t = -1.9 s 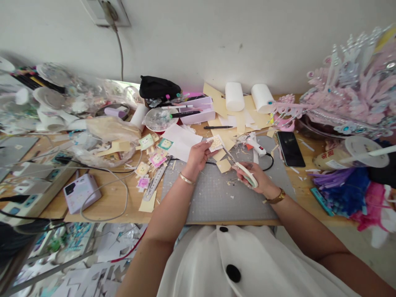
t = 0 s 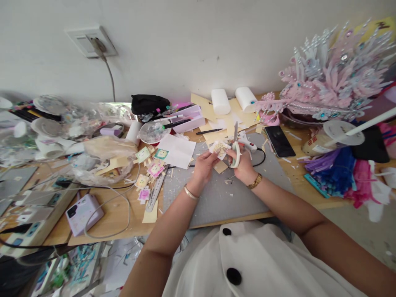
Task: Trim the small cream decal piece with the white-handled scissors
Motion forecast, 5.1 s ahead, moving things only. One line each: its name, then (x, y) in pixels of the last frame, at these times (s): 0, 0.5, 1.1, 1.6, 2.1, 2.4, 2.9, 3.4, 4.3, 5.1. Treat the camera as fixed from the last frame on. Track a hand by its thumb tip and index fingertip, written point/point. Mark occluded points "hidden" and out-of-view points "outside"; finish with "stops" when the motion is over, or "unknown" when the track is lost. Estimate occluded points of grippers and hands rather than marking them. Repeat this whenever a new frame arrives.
white-handled scissors: (236, 148) (245, 146) (254, 159) (243, 170) (235, 175) (233, 174) stops
small cream decal piece: (219, 149) (209, 148) stops
left hand: (221, 151)/(221, 151) (209, 146)/(208, 149) stops
right hand: (224, 147)/(231, 147) (238, 147)/(238, 150) (246, 163)/(250, 144) (241, 173)/(238, 174) (227, 179)/(229, 179) (225, 178)/(230, 180) (224, 178)/(230, 180) stops

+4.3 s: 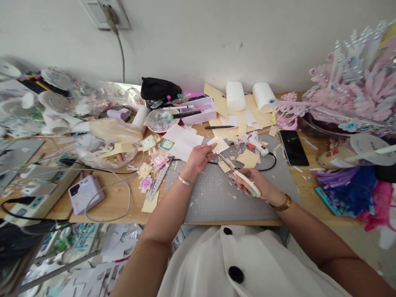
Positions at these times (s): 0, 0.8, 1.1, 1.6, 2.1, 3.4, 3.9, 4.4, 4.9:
white-handled scissors: (241, 177) (239, 176) (240, 179) (244, 174) (238, 186) (240, 158) stops
small cream decal piece: (218, 145) (219, 145) (219, 145) (218, 145) (219, 146) (211, 138) stops
left hand: (218, 144)/(215, 147) (218, 145)/(215, 148) (217, 144)/(216, 147) (217, 144)/(215, 147) (218, 145)/(216, 148) (209, 138)/(206, 143) stops
right hand: (231, 180)/(235, 182) (230, 179)/(232, 181) (230, 182)/(232, 181) (240, 183)/(234, 176) (234, 189)/(227, 182) (234, 164)/(230, 161) (234, 165)/(228, 162) (233, 166)/(228, 162) (233, 162)/(227, 162)

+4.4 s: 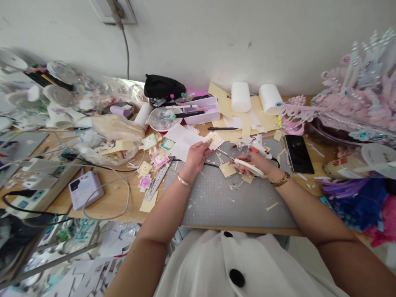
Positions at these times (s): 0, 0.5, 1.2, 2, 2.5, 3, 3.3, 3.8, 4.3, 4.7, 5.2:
right hand: (234, 170)/(229, 166) (234, 166)/(229, 165) (237, 175)/(232, 166) (245, 170)/(236, 164) (241, 165)/(233, 164) stops

